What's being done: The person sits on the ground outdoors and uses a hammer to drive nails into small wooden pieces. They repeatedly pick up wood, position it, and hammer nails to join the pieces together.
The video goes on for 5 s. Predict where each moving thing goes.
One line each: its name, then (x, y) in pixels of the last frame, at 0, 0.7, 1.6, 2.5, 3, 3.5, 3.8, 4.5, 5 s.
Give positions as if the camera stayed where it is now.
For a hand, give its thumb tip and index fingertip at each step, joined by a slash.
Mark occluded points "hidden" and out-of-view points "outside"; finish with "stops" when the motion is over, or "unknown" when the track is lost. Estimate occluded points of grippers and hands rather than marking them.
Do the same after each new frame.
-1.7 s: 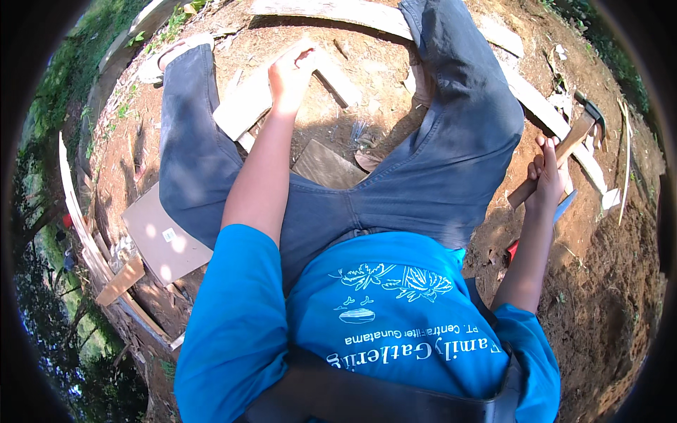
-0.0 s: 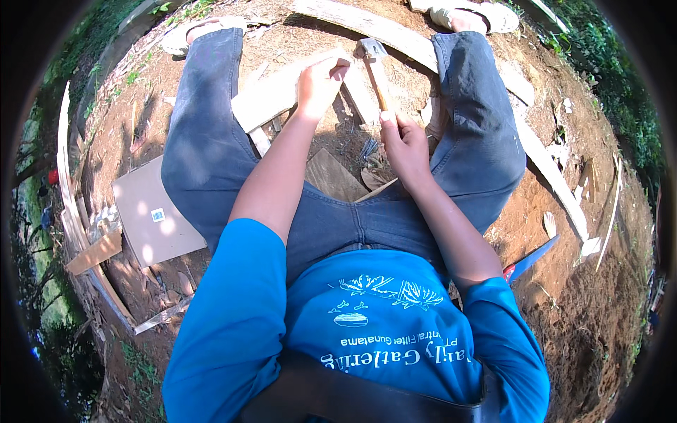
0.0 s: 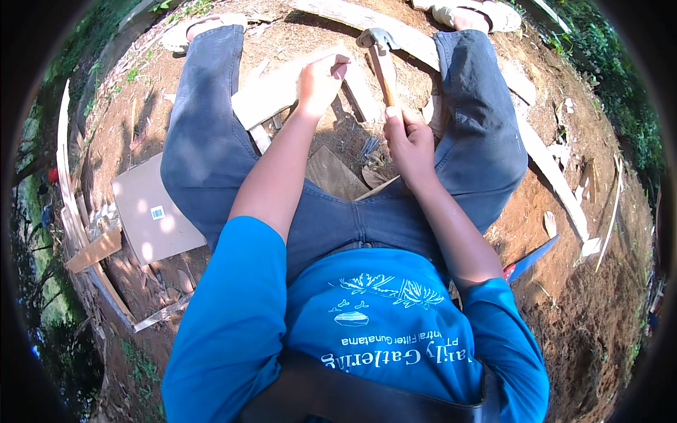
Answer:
claw hammer with wooden handle: (386, 79) (375, 86) (391, 77) (395, 69) (379, 91) (372, 87) (371, 90) (375, 86) (385, 71)
pale board with nailed wooden battens: (284, 87) (283, 86) (287, 86) (288, 84) (292, 79) stops
left hand: (344, 64)/(343, 58) (347, 66)/(346, 60) (347, 78)/(328, 49) (353, 96)/(320, 59) (331, 80)/(323, 51) (324, 82)/(314, 58) stops
right hand: (388, 114)/(382, 118) (380, 119)/(377, 120) (386, 109)/(380, 109) (383, 105)/(385, 99) (382, 117)/(385, 114) (370, 112)/(372, 110) (372, 116)/(374, 116) (377, 116)/(384, 107) (377, 99)/(376, 93)

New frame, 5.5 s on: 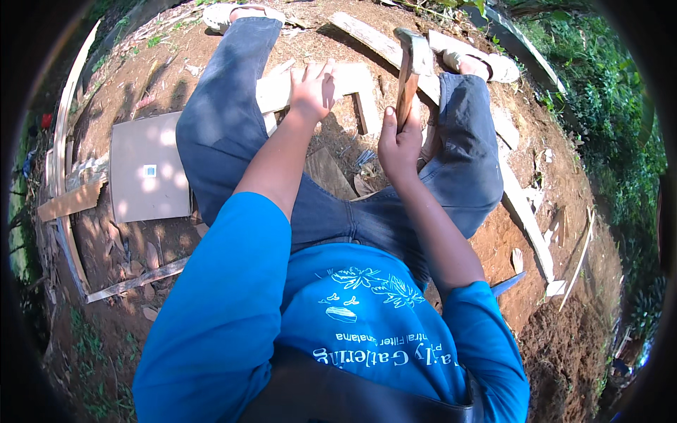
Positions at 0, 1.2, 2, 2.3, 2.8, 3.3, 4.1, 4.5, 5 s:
claw hammer with wooden handle: (407, 88) (381, 97) (463, 108) (502, 217) (477, 238) stops
pale board with nailed wooden battens: (310, 85) (306, 85) (315, 84) (321, 82) (315, 79) (311, 81) (332, 88) stops
left hand: (332, 90)/(333, 70) (332, 91)/(332, 65) (326, 95)/(326, 68) (318, 98)/(316, 55) (305, 95)/(304, 55) (308, 103)/(303, 59) (407, 58)/(408, 26) (421, 51)/(430, 27) (421, 21)/(437, 15)
right hand: (388, 111)/(390, 108) (376, 117)/(380, 117) (450, 122)/(444, 122) (495, 218)/(491, 218) (471, 204)/(477, 203) (464, 181)/(476, 181) (503, 223)/(515, 215) (508, 230)/(515, 224) (507, 228)/(511, 224)

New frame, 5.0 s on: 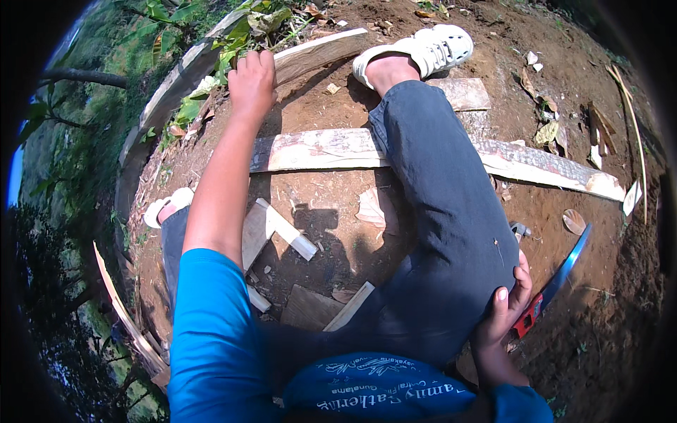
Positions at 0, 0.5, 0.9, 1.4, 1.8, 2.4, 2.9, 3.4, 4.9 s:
pale board with nailed wooden battens: (255, 231) (255, 231) (255, 231) (255, 231) (255, 231) (255, 231) (248, 232) (251, 220) (238, 217)
short pale wooden plank: (307, 57) (252, 233) (314, 284) (283, 269) (284, 260) (281, 253) (284, 254) (279, 259) (268, 243)
left hand: (267, 85)/(267, 65) (267, 272)/(256, 260) (291, 306)/(271, 296) (252, 297)/(247, 294) (277, 296)/(253, 264) (274, 295)/(255, 266) (242, 242)/(225, 225) (241, 228)/(238, 219) (229, 217)/(217, 207)
right hand: (501, 292)/(515, 268) (506, 266)/(509, 247) (362, 208)/(371, 166) (317, 230)/(328, 228) (290, 221)/(294, 217) (309, 215)/(315, 214) (314, 217)/(318, 216) (291, 263)/(303, 261) (278, 250)/(279, 250)

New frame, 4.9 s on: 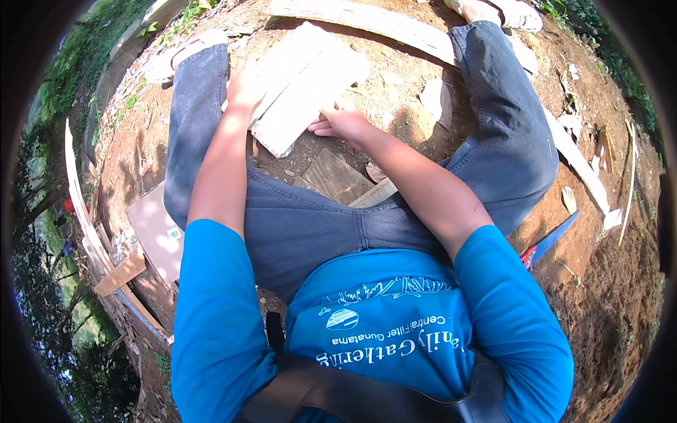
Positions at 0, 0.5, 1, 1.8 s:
left hand: (269, 64)/(254, 55) (335, 91)/(317, 62) (333, 85)/(316, 66) (334, 95)/(315, 59)
right hand: (319, 107)/(315, 111) (315, 105)/(309, 110) (313, 106)/(307, 109) (375, 136)/(370, 129)

